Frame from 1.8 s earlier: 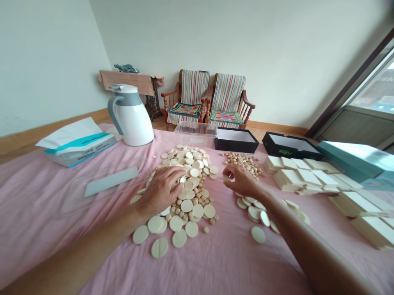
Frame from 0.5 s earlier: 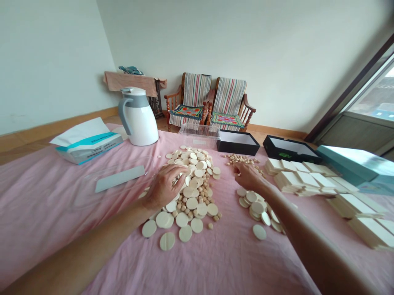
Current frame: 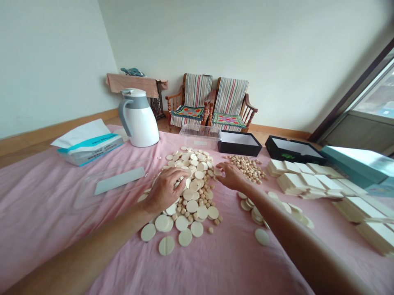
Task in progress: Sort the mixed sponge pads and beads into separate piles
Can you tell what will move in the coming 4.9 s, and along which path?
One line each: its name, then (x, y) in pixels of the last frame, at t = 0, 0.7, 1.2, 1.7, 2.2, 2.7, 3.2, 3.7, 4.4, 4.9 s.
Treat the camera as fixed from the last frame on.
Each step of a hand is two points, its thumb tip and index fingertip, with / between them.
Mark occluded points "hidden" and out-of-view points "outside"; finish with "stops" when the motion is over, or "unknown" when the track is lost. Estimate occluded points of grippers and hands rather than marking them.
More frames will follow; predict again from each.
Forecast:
round cream sponge pad: (217, 171) (217, 171) (217, 171) (217, 171) (217, 171) (217, 171) (217, 171) (217, 171) (221, 176) (244, 203)
right hand: (218, 176)/(216, 170) (252, 204)/(243, 204) (222, 166)/(217, 167) (220, 167)/(216, 163) (214, 170)/(214, 170) (246, 203)/(242, 205) (242, 190)/(236, 191) (247, 169)/(243, 170) (224, 179)/(219, 175) (252, 203)/(242, 199)

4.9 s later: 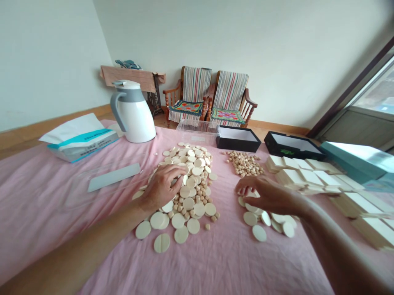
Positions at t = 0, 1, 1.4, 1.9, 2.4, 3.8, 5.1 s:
right hand: (250, 200)/(240, 196) (248, 156)/(245, 154) (222, 207)/(216, 209) (222, 221)/(214, 223) (251, 162)/(247, 162) (224, 191)/(216, 192) (223, 180)/(216, 180)

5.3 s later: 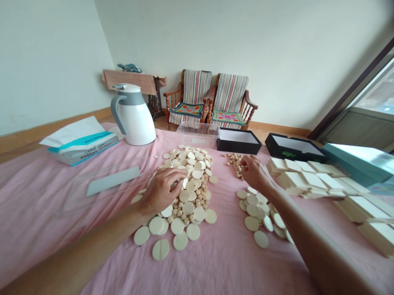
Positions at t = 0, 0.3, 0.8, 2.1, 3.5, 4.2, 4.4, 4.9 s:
right hand: (247, 167)/(241, 166) (234, 171)/(229, 170) (211, 193)/(205, 191) (210, 188)/(203, 186) (211, 183)/(207, 184) (246, 164)/(240, 161) (217, 181)/(212, 181) (213, 184)/(209, 183)

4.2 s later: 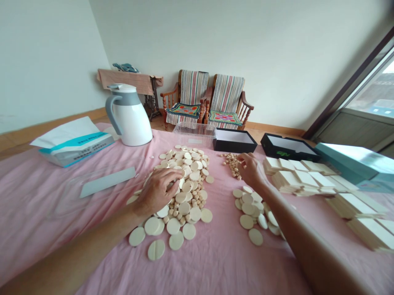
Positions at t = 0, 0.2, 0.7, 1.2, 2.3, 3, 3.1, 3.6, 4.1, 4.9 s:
right hand: (242, 164)/(236, 161) (213, 181)/(208, 181) (209, 184)/(206, 183) (233, 165)/(231, 166) (248, 161)/(246, 160) (204, 197)/(198, 196) (204, 196)/(199, 196) (243, 166)/(236, 161) (215, 201)/(208, 205) (203, 201)/(195, 201)

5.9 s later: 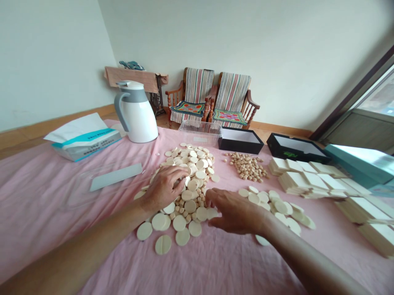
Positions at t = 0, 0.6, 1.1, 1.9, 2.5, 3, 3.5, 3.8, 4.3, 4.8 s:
left hand: (185, 178)/(192, 176) (186, 178)/(191, 177) (186, 179)/(192, 177) (174, 166)/(179, 163) (171, 154)/(173, 152) (151, 169)/(159, 160) (144, 173)/(151, 166) (141, 173)/(144, 170) (131, 171)/(134, 167) (165, 155)/(164, 149)
right hand: (212, 222)/(208, 210) (243, 208)/(234, 202) (212, 219)/(208, 211) (220, 211)/(211, 215) (217, 208)/(210, 211) stops

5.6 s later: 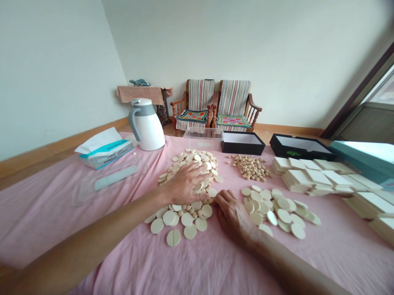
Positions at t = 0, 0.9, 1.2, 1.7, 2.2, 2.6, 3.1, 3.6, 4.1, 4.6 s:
left hand: (208, 195)/(212, 175) (208, 186)/(214, 176) (208, 188)/(213, 182) (201, 165)/(197, 161) (214, 158)/(213, 154) (199, 167)/(200, 167) (228, 165)/(221, 162) (214, 178)/(214, 176) (195, 185)/(199, 177) (195, 182)/(198, 178)

